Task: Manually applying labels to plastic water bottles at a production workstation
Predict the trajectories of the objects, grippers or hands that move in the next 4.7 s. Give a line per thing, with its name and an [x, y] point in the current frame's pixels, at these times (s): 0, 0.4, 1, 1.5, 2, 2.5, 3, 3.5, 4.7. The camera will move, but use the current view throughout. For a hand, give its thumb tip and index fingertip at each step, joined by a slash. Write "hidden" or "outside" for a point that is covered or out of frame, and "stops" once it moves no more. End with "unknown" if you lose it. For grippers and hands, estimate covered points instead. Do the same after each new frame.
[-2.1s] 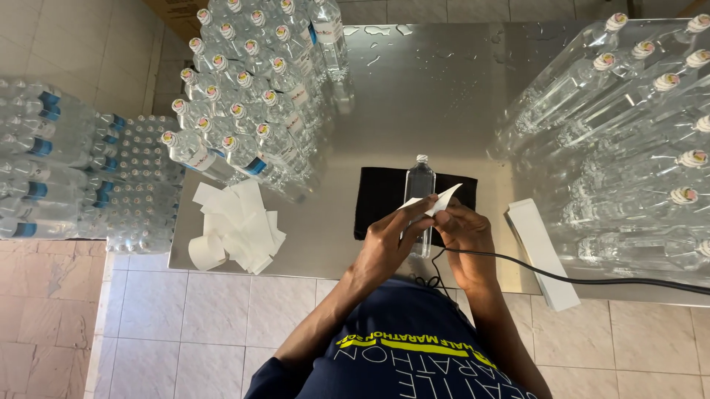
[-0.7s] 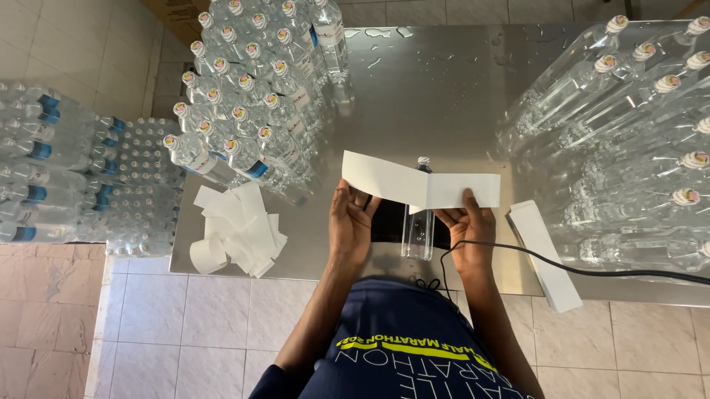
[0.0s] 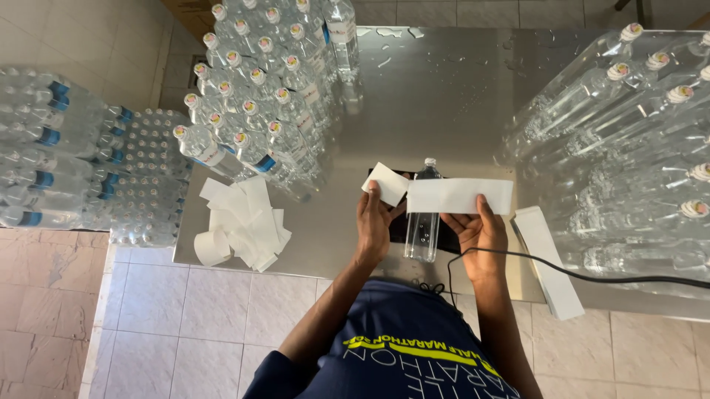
blue and white printed label: [459, 196] [470, 192] [467, 191] [451, 197] [479, 190] [505, 181] [525, 181] [434, 210] [434, 207]
long white backing paper strip: [386, 184] [401, 184] [418, 183] [414, 179] [352, 195] [229, 209] [252, 223] stops
left hand: [373, 187]/[391, 186] [386, 185]/[404, 185] [426, 203]/[431, 195] [408, 196]/[414, 190] [338, 201]/[344, 195] [253, 235]/[257, 242] [294, 232]/[283, 224] [417, 207]/[432, 197] [411, 196]/[404, 197]
right hand: [481, 198]/[471, 203] [511, 205]/[453, 188] [443, 204]/[442, 200] [453, 212]/[453, 208] [479, 200]/[498, 191] [499, 197]/[527, 173] [504, 197]/[511, 201] [468, 211]/[436, 202] [453, 208]/[451, 220]

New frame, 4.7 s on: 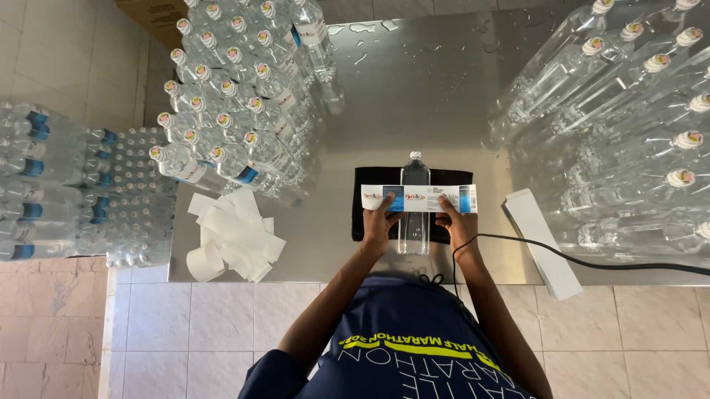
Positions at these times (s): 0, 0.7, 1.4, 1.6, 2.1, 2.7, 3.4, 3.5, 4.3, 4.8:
clear plastic water bottle: [415, 208] [415, 208] [415, 208] [415, 208] [415, 208] [412, 212] [410, 187] [406, 187] [411, 206] [466, 204]
blue and white printed label: [419, 198] [421, 183] [419, 187] [419, 186] [418, 185] [413, 189] [402, 169] [398, 178] [408, 208] [448, 195]
left hand: [394, 191]/[389, 191] [400, 178]/[378, 176] [399, 183]/[375, 181] [399, 183]/[377, 180] [398, 179]/[383, 178] [404, 183]/[375, 185] [377, 154]/[391, 153] [374, 154]/[387, 150] [377, 172]/[381, 174] [396, 202]/[358, 144]
right hand: [438, 197]/[438, 209] [438, 180]/[441, 181] [438, 185]/[441, 186] [437, 185]/[443, 185] [435, 184]/[442, 184] [428, 184]/[449, 188] [435, 157]/[458, 140] [414, 192]/[433, 165] [399, 256]/[437, 182] [417, 225]/[438, 189]

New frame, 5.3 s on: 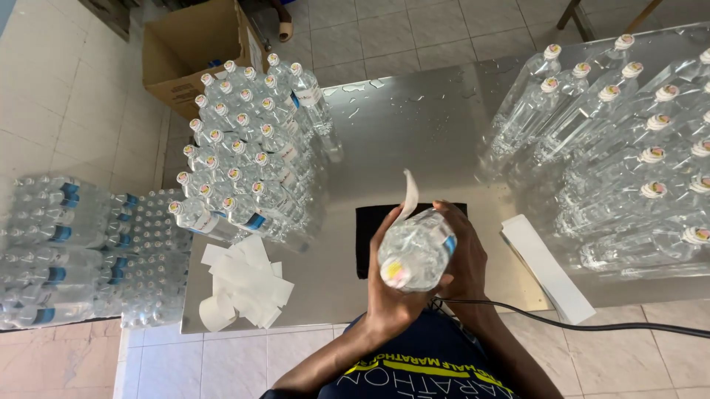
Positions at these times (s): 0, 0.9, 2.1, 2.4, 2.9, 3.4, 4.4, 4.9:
clear plastic water bottle: [415, 253] [402, 308] [329, 190] [321, 144] [310, 116] [312, 122] stops
blue and white printed label: [427, 235] [408, 290] [331, 200] [322, 148] [312, 121] stops
clear plastic water bottle: [521, 124] [521, 124] [521, 124] [521, 124] [521, 124] [521, 124] [502, 148] [478, 200]
left hand: [446, 283]/[398, 216] [370, 368]/[392, 319] [347, 205]/[308, 174] [369, 233]/[347, 207] [390, 262]/[387, 234] [390, 264]/[390, 240] [395, 258]/[389, 235] [405, 260]/[395, 236]
right hand: [417, 252]/[445, 211] [396, 299]/[397, 254] [335, 208]/[345, 182] [316, 163]/[333, 136] [306, 139]/[326, 115] [382, 176]/[386, 156] [495, 142]/[536, 120] [469, 198]/[509, 170]

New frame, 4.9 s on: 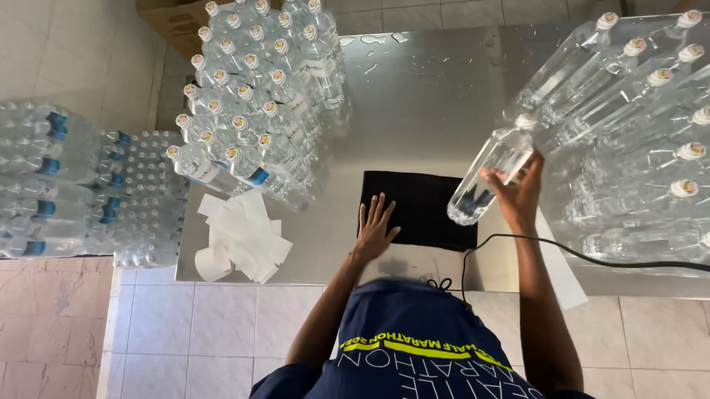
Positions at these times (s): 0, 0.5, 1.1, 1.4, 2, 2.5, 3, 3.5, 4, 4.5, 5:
clear plastic water bottle: [491, 172] [424, 211] stops
blue and white printed label: hidden hidden [549, 249] [549, 249] [549, 249] [549, 248] [500, 203] [440, 201] [437, 212] [412, 213] [424, 196]
small white backing paper piece: hidden hidden hidden hidden hidden hidden hidden hidden [425, 204] [366, 186] [278, 223]
left hand: [403, 226]/[396, 200] [400, 225]/[399, 201] [398, 226]/[398, 203] [397, 226]/[397, 202] [395, 226]/[395, 202] [377, 221]/[384, 213] [442, 200]/[439, 179] [418, 186]/[413, 163] [434, 210]/[439, 189] [353, 182]/[368, 180] [276, 221]/[269, 213]
right hand: [481, 169]/[529, 143] [413, 194]/[440, 183] [429, 200]/[447, 192] [440, 211]/[447, 196] [457, 245]/[450, 230] [518, 235]/[525, 228] [477, 210]/[475, 201] [442, 199]/[447, 184] [436, 207]/[438, 200] [425, 212]/[422, 200] [453, 195]/[462, 194]

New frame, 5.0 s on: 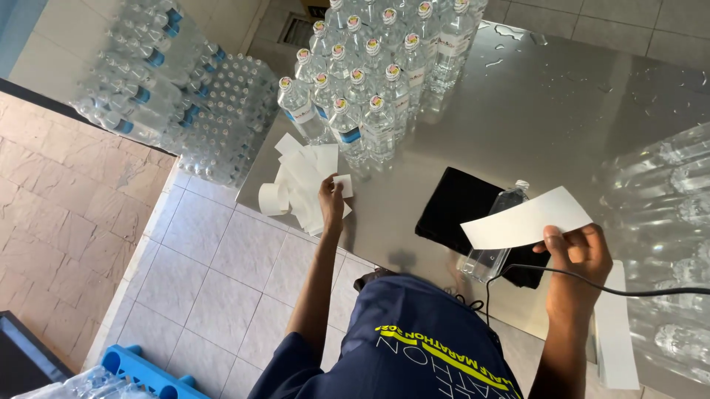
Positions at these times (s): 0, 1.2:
blue and white printed label: [526, 219] [551, 217]
small white backing paper piece: [343, 186] [361, 185]
left hand: [341, 184]/[336, 173] [471, 190]/[478, 195]
right hand: [550, 228]/[561, 231] [548, 241]/[540, 229]

